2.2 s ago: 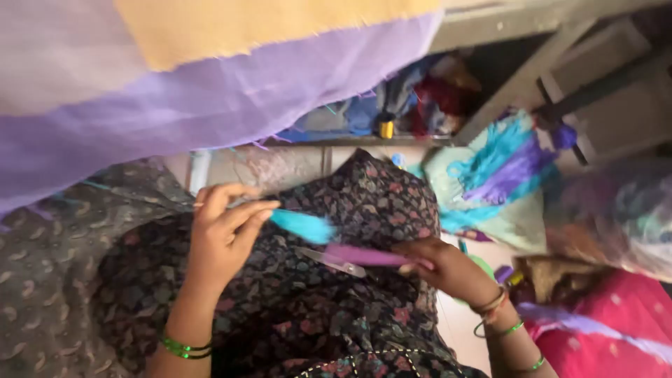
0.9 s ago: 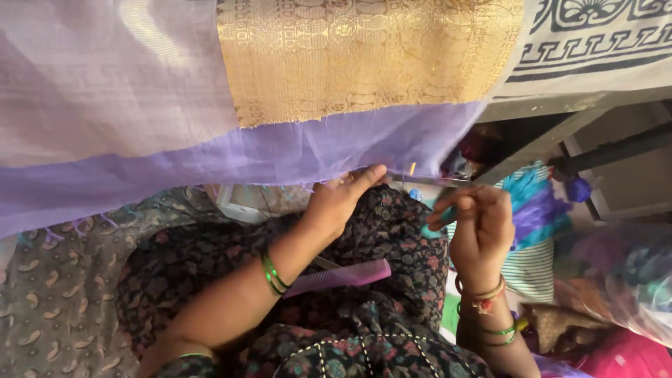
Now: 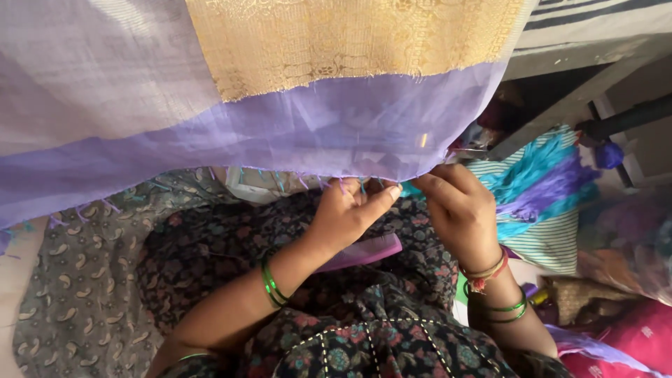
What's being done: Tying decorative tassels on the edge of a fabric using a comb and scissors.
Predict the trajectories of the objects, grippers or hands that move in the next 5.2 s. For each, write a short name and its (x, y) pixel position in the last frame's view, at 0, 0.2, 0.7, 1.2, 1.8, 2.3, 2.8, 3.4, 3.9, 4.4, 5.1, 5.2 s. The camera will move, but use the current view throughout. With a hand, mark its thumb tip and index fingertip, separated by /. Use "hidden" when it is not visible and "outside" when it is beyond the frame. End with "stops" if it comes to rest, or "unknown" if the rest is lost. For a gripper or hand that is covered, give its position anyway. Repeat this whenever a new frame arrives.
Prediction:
turquoise thread bundle: (410, 189) (404, 184) (398, 183) hidden hidden hidden hidden (386, 227) (382, 204) (379, 187) (387, 197) (390, 193)
purple and gold saree: (236, 94) (236, 96) (234, 96) (234, 96) (232, 96) (228, 96) (199, 80) (171, 81) (183, 94) (186, 102) stops
thin metal hook needle: (467, 150) (464, 149) hidden hidden hidden hidden hidden (441, 186) (430, 179) (420, 173) (417, 185) (419, 171)
left hand: (395, 192)/(395, 177) (394, 198)/(392, 180) (395, 200)/(398, 190) (398, 205)/(400, 195) (397, 206)/(404, 197) (397, 207)/(403, 196) (397, 192)/(394, 181) (410, 188)/(430, 184) (396, 177)/(411, 180) (401, 184)/(408, 187) (397, 155)/(413, 162) (397, 157)/(415, 166)
right hand: (431, 190)/(416, 176) (435, 190)/(416, 176) (427, 183)/(418, 174) (433, 183)/(419, 172) (431, 185)/(419, 175) (424, 188)/(427, 184) (426, 206)/(422, 207) (456, 177)/(455, 176) (431, 175)/(435, 181) (435, 156)/(450, 157) (435, 170)/(441, 185) (449, 165)/(465, 170)

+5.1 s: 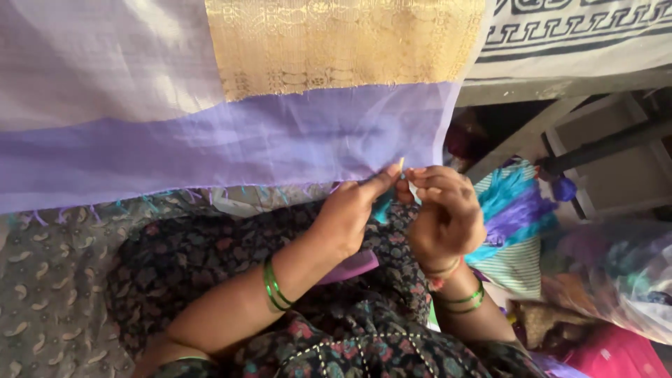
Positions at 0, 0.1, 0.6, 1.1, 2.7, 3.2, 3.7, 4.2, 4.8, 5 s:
turquoise thread bundle: (382, 207) (386, 202) (399, 202) (397, 213) (504, 262) (494, 262) (459, 257) (371, 186) (367, 188) (378, 183)
purple and gold saree: (229, 100) (231, 100) (227, 102) (233, 101) (232, 111) (230, 110) (243, 107) (227, 92) (224, 105) (262, 127)
thin metal hook needle: (414, 190) (415, 179) (427, 190) (448, 173) hidden hidden hidden hidden (421, 173) (421, 173)
left hand: (392, 168)/(406, 176) (394, 169)/(408, 179) (395, 207)/(378, 215) (404, 219)/(409, 210) (400, 194)/(410, 201) (405, 191)/(417, 201) (385, 212)/(394, 198) (367, 186)/(378, 197) (374, 161)/(381, 159) (379, 154)/(378, 143)
right hand: (430, 178)/(435, 190) (441, 175)/(455, 179) (447, 181)/(460, 180) (458, 188)/(464, 185) unknown

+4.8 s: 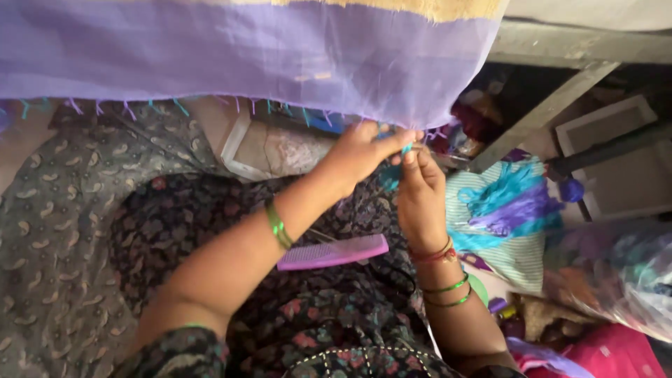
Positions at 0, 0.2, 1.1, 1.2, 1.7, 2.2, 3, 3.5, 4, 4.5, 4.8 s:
turquoise thread bundle: (395, 163) (406, 159) (387, 146) (386, 145) (385, 159) (378, 168) (388, 162) (382, 143) (386, 147) (384, 152) (379, 172)
pink comb: (333, 253) (333, 253) (470, 209) (464, 189) (461, 186) (474, 165) (504, 142) (455, 161) (340, 201) stops
purple and gold saree: (252, 50) (289, 82) (257, 35) (259, 32) (260, 24) (258, 9) outside (258, 5) (263, 15) (245, 20) (242, 15)
left hand: (409, 134)/(414, 133) (414, 127)/(412, 115) (410, 106)/(416, 121) (412, 106)/(418, 123) (413, 118)/(418, 133) (409, 128)/(409, 135) (412, 118)/(412, 132) (403, 121)/(409, 132) (388, 154)/(393, 159) (386, 127)/(391, 135) (388, 137)/(393, 139)
right hand: (411, 154)/(398, 159) (412, 168)/(420, 155) (489, 202)/(479, 181) (484, 200)/(483, 179) (445, 179)/(434, 167) (448, 169)/(433, 153) (443, 164)/(440, 145) (430, 178)/(415, 170) (410, 171)/(414, 167) (399, 140)/(388, 146) (401, 150)/(399, 140)

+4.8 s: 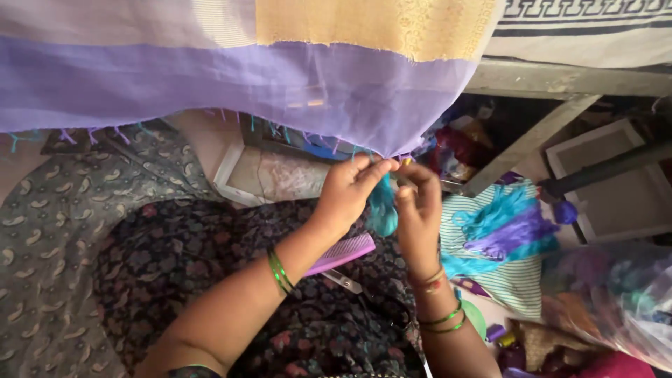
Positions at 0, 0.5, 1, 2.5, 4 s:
turquoise thread bundle: (382, 205) (384, 194) (387, 199) (378, 191) (381, 189)
left hand: (391, 171)/(396, 173) (382, 178)/(375, 168) (389, 175)/(393, 175) (387, 180)/(382, 175) (385, 172)/(382, 163)
right hand: (403, 184)/(402, 174) (403, 170)/(393, 176) (414, 181)/(418, 170) (394, 197)/(397, 194) (398, 174)/(384, 179)

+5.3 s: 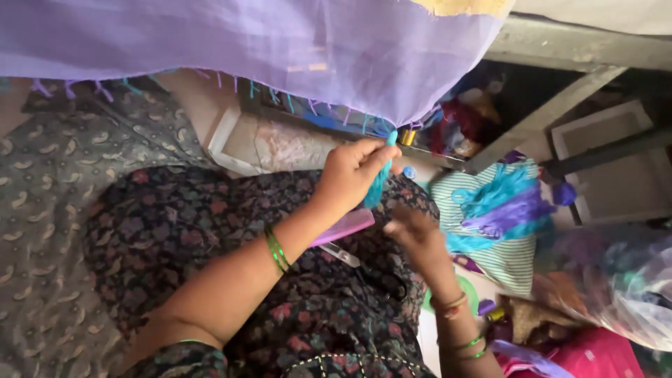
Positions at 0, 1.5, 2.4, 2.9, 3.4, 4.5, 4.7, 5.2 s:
turquoise thread bundle: (380, 176) (358, 104) (368, 109) (363, 109) (337, 112) (373, 169) (379, 162) (381, 160)
purple and gold saree: (257, 40) outside outside outside outside (247, 3) (241, 11) (242, 21)
gold thread strand: hidden hidden hidden hidden hidden (418, 179) (367, 166) (368, 174)
left hand: (391, 148)/(397, 151) (363, 108)/(355, 105) (370, 115)/(363, 112) (365, 114)/(359, 112) (358, 111)/(351, 105) (378, 134)/(387, 142) stops
right hand: (391, 224)/(392, 217) (404, 140)/(401, 136) (393, 76)/(387, 68) outside outside (441, 168)/(437, 159) (378, 170)/(395, 162) (377, 178)/(399, 173)

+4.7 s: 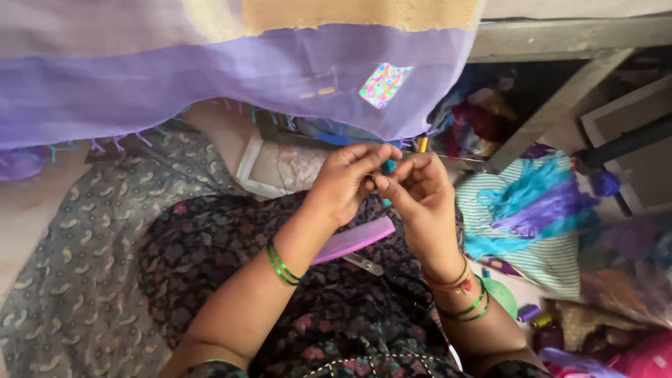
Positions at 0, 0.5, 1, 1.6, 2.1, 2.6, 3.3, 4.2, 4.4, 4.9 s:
turquoise thread bundle: (387, 173) (389, 171) (331, 137) (350, 165) (344, 154) (346, 153) (347, 155) (345, 156) stops
purple and gold saree: (242, 55) (244, 63) (235, 48) (239, 34) (242, 31) (242, 28) (244, 32) stops
gold thread strand: (375, 178) (377, 186) (359, 183) (337, 180) (343, 180) stops
left hand: (382, 149)/(392, 156) (385, 151)/(396, 156) (337, 124)/(338, 125) (344, 137)/(345, 140) (348, 137)/(352, 138) stops
right hand: (385, 182)/(400, 173) (385, 190)/(406, 183) (402, 151)/(406, 135) (405, 109)/(413, 81) (403, 111)/(406, 86) (389, 115)/(392, 88) (396, 99)/(406, 77) (395, 100)/(401, 81) (401, 97)/(407, 82) (401, 95)/(406, 79)

